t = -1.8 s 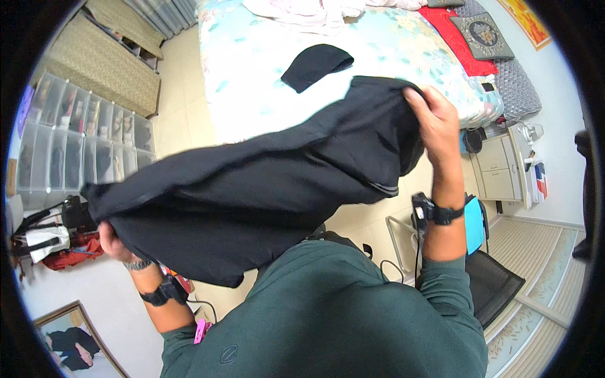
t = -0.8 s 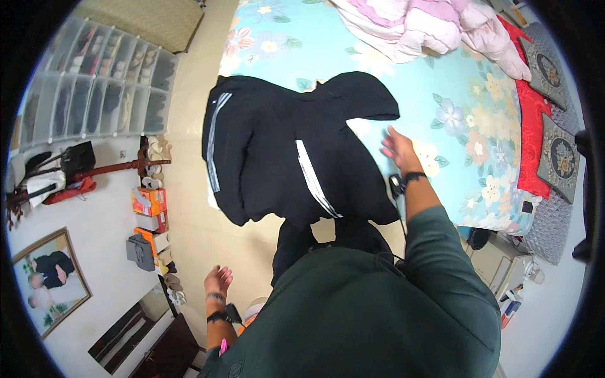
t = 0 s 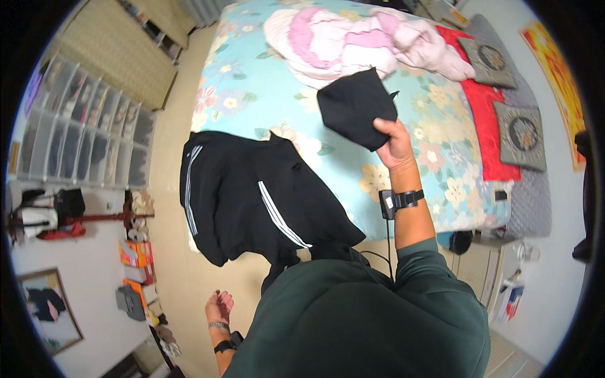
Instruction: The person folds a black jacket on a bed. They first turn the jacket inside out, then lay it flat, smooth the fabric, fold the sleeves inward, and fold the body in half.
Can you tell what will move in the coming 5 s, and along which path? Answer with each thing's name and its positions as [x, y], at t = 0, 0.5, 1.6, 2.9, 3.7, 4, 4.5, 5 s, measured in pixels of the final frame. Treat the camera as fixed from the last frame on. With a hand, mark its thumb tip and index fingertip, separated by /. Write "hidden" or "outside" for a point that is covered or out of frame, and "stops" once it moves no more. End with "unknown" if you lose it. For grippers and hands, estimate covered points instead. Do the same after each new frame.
black detachable hood: [356, 108] [333, 264] [270, 295] [73, 286] hidden [24, 244] [25, 248] [26, 223]
left hand: [213, 291]/[219, 289] [271, 256]/[285, 212] [222, 307]/[216, 284] [63, 298]/[64, 293] unknown
right hand: [377, 121]/[368, 102] [378, 258]/[373, 224] [256, 316]/[245, 307] [56, 262]/[56, 260] unknown

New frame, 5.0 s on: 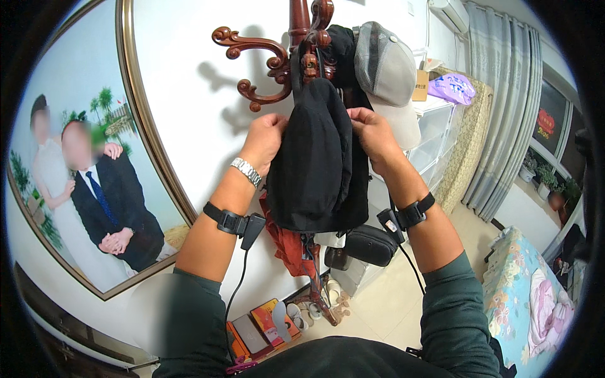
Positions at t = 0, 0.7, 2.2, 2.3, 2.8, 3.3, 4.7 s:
black jacket with white stripes: [501, 364] [501, 364] [501, 364] outside outside hidden hidden
black detachable hood: [317, 159] [317, 175] stops
left hand: [288, 118]/[294, 123] [238, 234]/[239, 230] outside outside outside unknown
right hand: [343, 122]/[337, 120] [405, 294]/[404, 289] unknown

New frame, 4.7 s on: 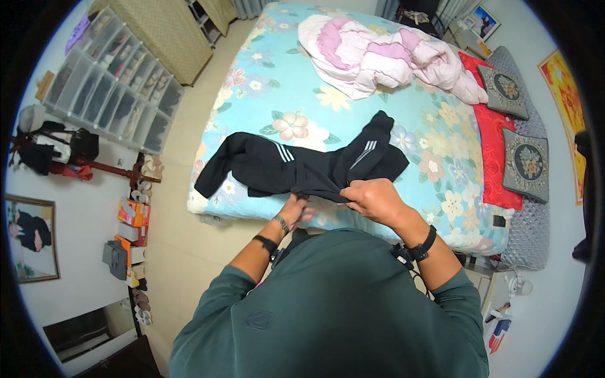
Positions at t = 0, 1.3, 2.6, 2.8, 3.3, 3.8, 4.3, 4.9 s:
black jacket with white stripes: [307, 170] [297, 166] [349, 170] [335, 233] [359, 159] [351, 149] [347, 147] [348, 164]
left hand: [304, 197]/[307, 194] [283, 147]/[289, 142] [212, 150]/[203, 141] [199, 156]/[193, 148] [276, 87]/[269, 82] [282, 181]/[279, 176] [256, 163]/[259, 168] [251, 194]/[247, 198]
right hand: [348, 205]/[350, 197] [358, 214]/[364, 204] [516, 196]/[527, 192] [527, 211]/[535, 206] [448, 127]/[451, 122] [375, 224]/[377, 218] [404, 184]/[404, 189] [424, 225]/[425, 226]

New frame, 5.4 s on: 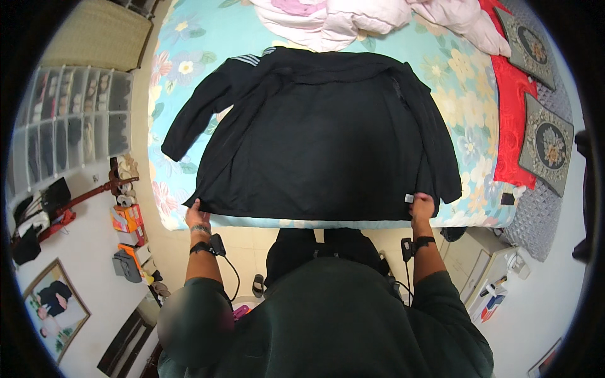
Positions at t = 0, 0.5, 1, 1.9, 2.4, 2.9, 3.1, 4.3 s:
black jacket with white stripes: [317, 137] [293, 137] [299, 125] [307, 139] [306, 131] [313, 136] [318, 138] [332, 141]
left hand: [199, 199]/[194, 201] [198, 209]/[193, 206] [294, 244]/[294, 239] [268, 210]/[261, 211] [267, 202]/[260, 200] [275, 198]/[275, 189] [254, 206]/[253, 205] [293, 204]/[287, 183]
right hand: [415, 193]/[417, 193] [301, 71]/[311, 71] [323, 17]/[318, 12] [266, 107]/[256, 101] [293, 152]/[288, 144] [314, 162]/[311, 156] [329, 181]/[334, 178] [295, 183]/[303, 188]

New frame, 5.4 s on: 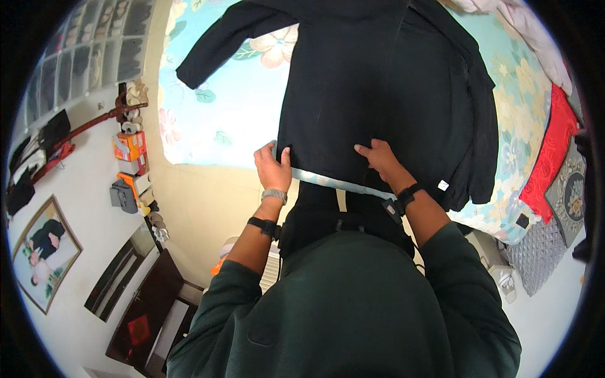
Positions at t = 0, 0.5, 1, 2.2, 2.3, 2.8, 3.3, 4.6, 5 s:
black jacket with white stripes: [378, 85] [384, 91] [390, 84] [391, 81] [383, 89] [383, 77] [389, 83] [377, 79] [385, 85]
left hand: [289, 152]/[281, 147] [294, 155]/[288, 158] [301, 160]/[289, 158] [285, 160]/[280, 160] [285, 158]/[278, 153] [362, 163]/[372, 145] [362, 167]/[372, 149] [363, 166]/[372, 148] [335, 49]/[335, 30]
right hand: [356, 146]/[362, 147] [368, 154]/[373, 159] [372, 105]/[376, 99] [329, 76]/[326, 72] [355, 46]/[354, 45] outside outside outside [363, 86]/[368, 61]

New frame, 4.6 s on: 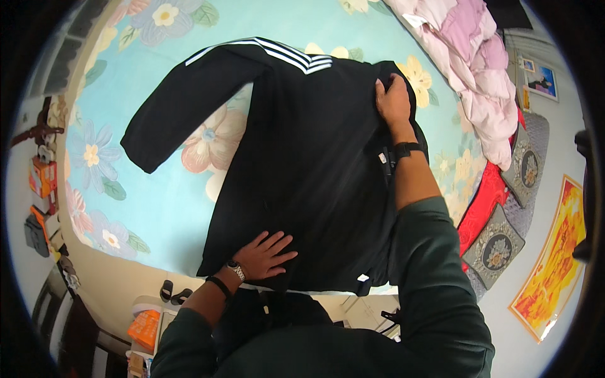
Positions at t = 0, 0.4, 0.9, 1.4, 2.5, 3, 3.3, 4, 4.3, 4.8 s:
black jacket with white stripes: [307, 170] [315, 177] [315, 177] [315, 177] [342, 204] [354, 212] [338, 201] [327, 210] [311, 183] [305, 185]
left hand: [284, 271]/[294, 254] [274, 148]/[281, 123] [250, 234]/[257, 212] [225, 252]/[229, 236] [406, 151]/[419, 153] [413, 127]/[415, 129] [370, 88]/[378, 91] [351, 135]/[370, 123] [284, 251]/[271, 241] [266, 251]/[259, 253]
right hand: [379, 79]/[393, 75] [296, 196]/[308, 168] [268, 267]/[263, 251] [377, 282]/[392, 275] [378, 266]/[391, 258] [376, 295]/[381, 294] [303, 323]/[303, 314] [296, 293]/[297, 284] [328, 289]/[342, 280] [328, 279]/[331, 275]

